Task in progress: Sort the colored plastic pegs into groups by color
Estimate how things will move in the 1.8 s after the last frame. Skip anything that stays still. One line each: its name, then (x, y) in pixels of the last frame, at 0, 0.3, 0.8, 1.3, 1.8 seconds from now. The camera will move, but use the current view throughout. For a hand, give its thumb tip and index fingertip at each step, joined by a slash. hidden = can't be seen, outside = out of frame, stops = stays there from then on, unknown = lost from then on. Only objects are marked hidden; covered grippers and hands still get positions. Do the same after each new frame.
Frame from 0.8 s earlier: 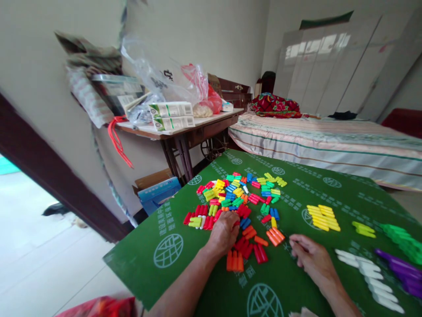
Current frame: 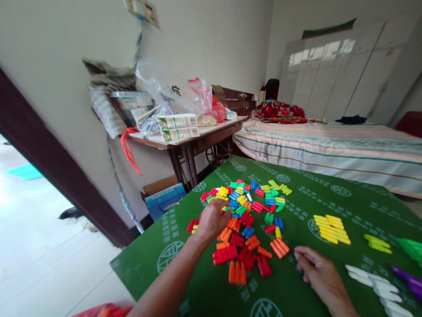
left hand: (228, 211)/(230, 207) (223, 190)/(222, 186) (226, 189)/(223, 186) (225, 188)/(222, 185) (233, 180)/(231, 180)

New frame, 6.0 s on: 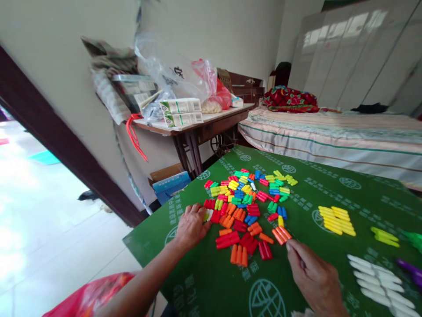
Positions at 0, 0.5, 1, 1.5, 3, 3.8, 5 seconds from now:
white peg piece: (208, 215) (211, 216) (210, 217) (210, 218) (361, 279) hidden hidden
lime green peg piece: (204, 217) hidden hidden hidden (197, 227) stops
left hand: (208, 222)/(206, 213) (211, 221)/(211, 214) (209, 223)/(208, 219) (206, 224)/(208, 223) (221, 270)/(220, 260) (212, 268)/(211, 261) (210, 269)/(211, 267)
right hand: (293, 250)/(288, 245) (285, 250)/(280, 247) (282, 252)/(278, 250) (282, 253)/(280, 249) (368, 290)/(350, 274) (408, 294)/(386, 274) (405, 295)/(401, 280)

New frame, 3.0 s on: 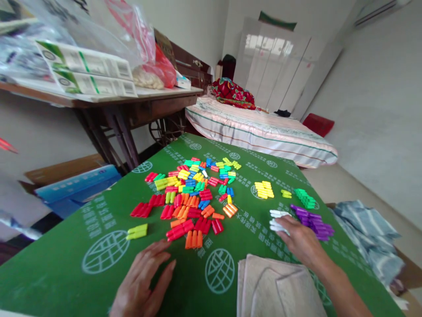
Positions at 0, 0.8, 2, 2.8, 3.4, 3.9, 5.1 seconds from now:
lime green peg piece: (137, 232) (137, 232) (137, 232) (137, 232) (137, 232) (146, 238) (152, 234)
left hand: (173, 268)/(171, 259) (161, 272)/(159, 265) (158, 275)/(159, 273) (155, 277)/(157, 274) (141, 255)/(138, 244) (148, 256)/(149, 238) (154, 251)/(155, 232)
right hand: (280, 231)/(272, 226) (295, 226)/(287, 219) (294, 227)/(293, 220) (223, 245)/(216, 239) (223, 243)/(217, 235) (224, 242)/(218, 235) (219, 231)/(218, 225)

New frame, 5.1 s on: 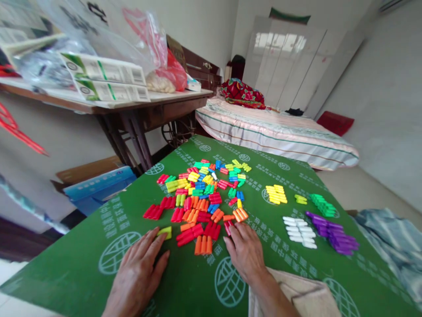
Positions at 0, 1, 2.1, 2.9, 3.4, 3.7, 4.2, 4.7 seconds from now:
left hand: (165, 253)/(166, 234) (163, 255)/(166, 237) (164, 256)/(166, 237) (164, 256)/(166, 237) (163, 256)/(166, 237) (164, 254)/(167, 236) (171, 241)/(173, 227) (170, 211)/(167, 203)

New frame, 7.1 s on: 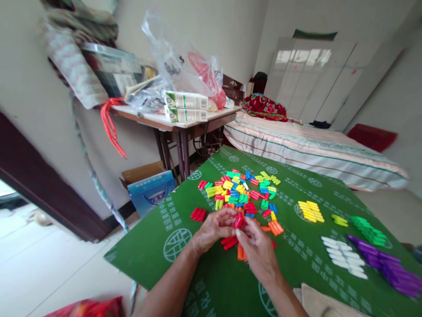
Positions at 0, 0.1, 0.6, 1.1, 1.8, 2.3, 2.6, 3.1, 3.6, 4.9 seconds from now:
red peg piece: (239, 221) (238, 221) (241, 228) (245, 232) (241, 231) (242, 233) (254, 236) (270, 242) (275, 251) (284, 250)
red peg piece: (198, 214) (198, 214) (198, 214) (198, 214) (198, 214) (198, 214) (198, 211) (196, 206) (205, 214) (208, 211)
left hand: (237, 234)/(236, 216) (237, 236)/(237, 217) (239, 245)/(244, 225) (238, 238)/(244, 227) (240, 230)/(238, 229) (237, 223)/(235, 223) (216, 201)/(213, 200) (204, 202)/(201, 201) (205, 206)/(202, 203) (214, 212)/(212, 209)
right hand: (239, 231)/(239, 219) (237, 229)/(238, 217) (238, 233)/(242, 218) (242, 238)/(247, 226) (242, 244)/(239, 225) (244, 246)/(240, 228) (258, 246)/(252, 228) (273, 251)/(268, 234) (277, 257)/(273, 240) (287, 258)/(283, 242)

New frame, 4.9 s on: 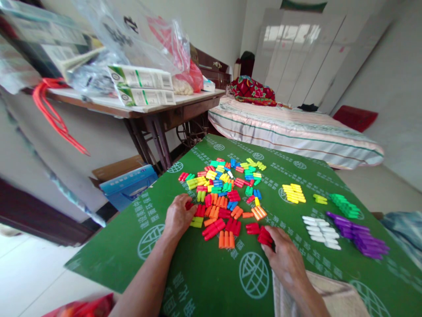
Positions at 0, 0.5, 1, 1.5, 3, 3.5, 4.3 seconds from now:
red peg piece: (266, 236) (266, 237) (249, 229) (251, 233) (253, 235) stops
right hand: (268, 243)/(265, 228) (267, 243)/(264, 226) (250, 236)/(250, 224) (251, 236)/(251, 229) (252, 239)/(254, 231) stops

